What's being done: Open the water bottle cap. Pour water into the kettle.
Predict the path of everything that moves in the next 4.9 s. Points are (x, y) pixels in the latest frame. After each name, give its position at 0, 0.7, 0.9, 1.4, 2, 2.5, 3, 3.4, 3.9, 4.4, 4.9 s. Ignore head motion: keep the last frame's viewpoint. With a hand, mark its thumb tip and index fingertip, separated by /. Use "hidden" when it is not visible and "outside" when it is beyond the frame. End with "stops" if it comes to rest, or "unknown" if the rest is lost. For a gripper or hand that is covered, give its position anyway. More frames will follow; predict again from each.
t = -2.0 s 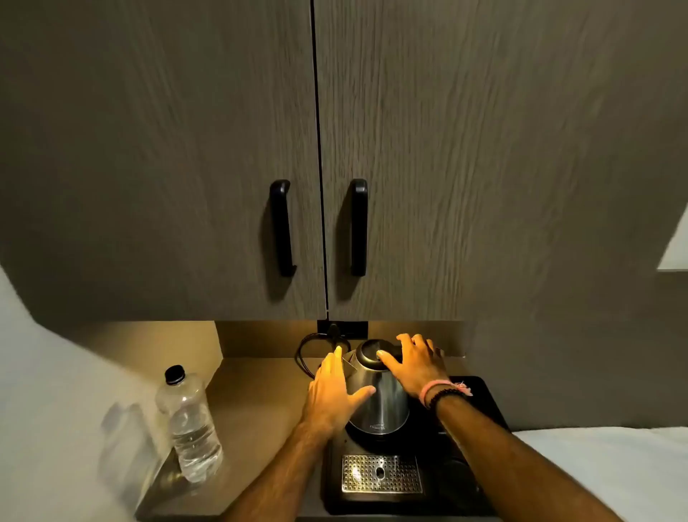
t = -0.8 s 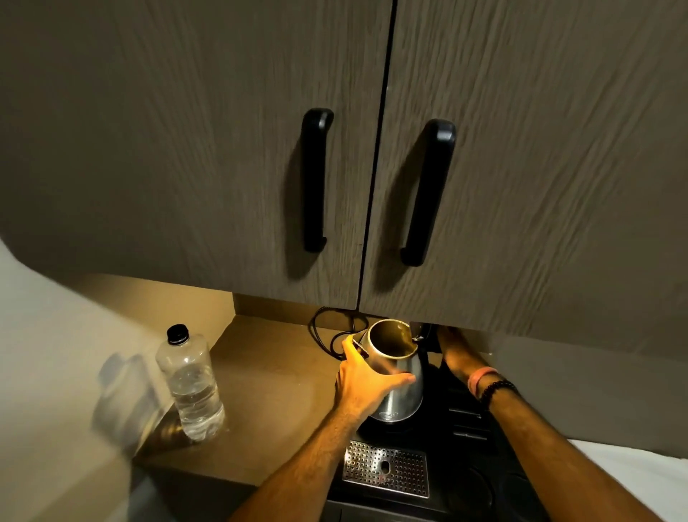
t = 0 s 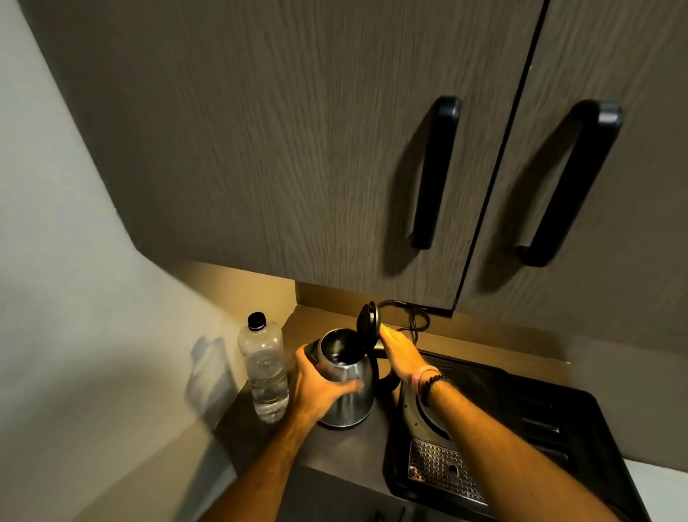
clear plastic water bottle: (264, 369) (264, 369) (264, 369) (264, 369) (264, 369) (266, 367) (277, 385) (273, 386) (275, 383) (274, 388) (269, 404)
black bottle cap: (257, 321) (256, 319) (255, 318) (251, 313) (297, 430) stops
left hand: (364, 388)/(312, 346) (258, 316)/(242, 302) (263, 321)/(253, 309) (266, 311)/(245, 308) (306, 434)/(297, 426) (299, 363)/(249, 349) (303, 379)/(281, 339) (291, 407)/(283, 358) (290, 406)/(281, 357) (289, 409)/(281, 362) (294, 413)/(280, 366)
right hand: (375, 339)/(369, 330) (374, 341)/(371, 334) (366, 342)/(363, 333) (365, 340)/(361, 332) (365, 346)/(365, 322) (364, 341)/(370, 319) (372, 344)/(380, 317) stops

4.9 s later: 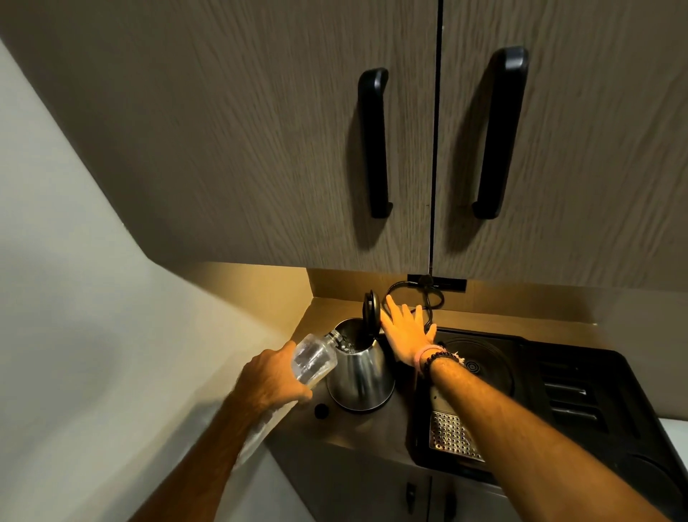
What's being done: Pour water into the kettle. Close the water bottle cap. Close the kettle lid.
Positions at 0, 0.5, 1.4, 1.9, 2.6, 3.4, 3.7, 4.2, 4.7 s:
stainless steel electric kettle: (359, 366) (359, 366) (359, 366) (359, 366) (359, 366) (360, 367) (364, 365) (366, 367) (432, 335)
clear plastic water bottle: (286, 387) (288, 363) (286, 355) stops
black bottle cap: (321, 411) (321, 411) (322, 415) (295, 343) (268, 312) stops
left hand: (312, 395)/(295, 353) (313, 356)/(277, 337) (324, 417)/(320, 403) (301, 346)/(291, 336) (280, 305)/(272, 303) (352, 350)/(329, 317) (360, 356)/(334, 324) (377, 365)/(317, 324) (455, 342)/(393, 286)
right hand: (373, 318)/(388, 297) (371, 324)/(385, 299) (375, 324)/(385, 299) (373, 316)/(387, 297) (373, 312)/(388, 296) (360, 321)/(378, 305) (374, 335)/(386, 316) (392, 346)/(390, 335) (470, 316)/(465, 300)

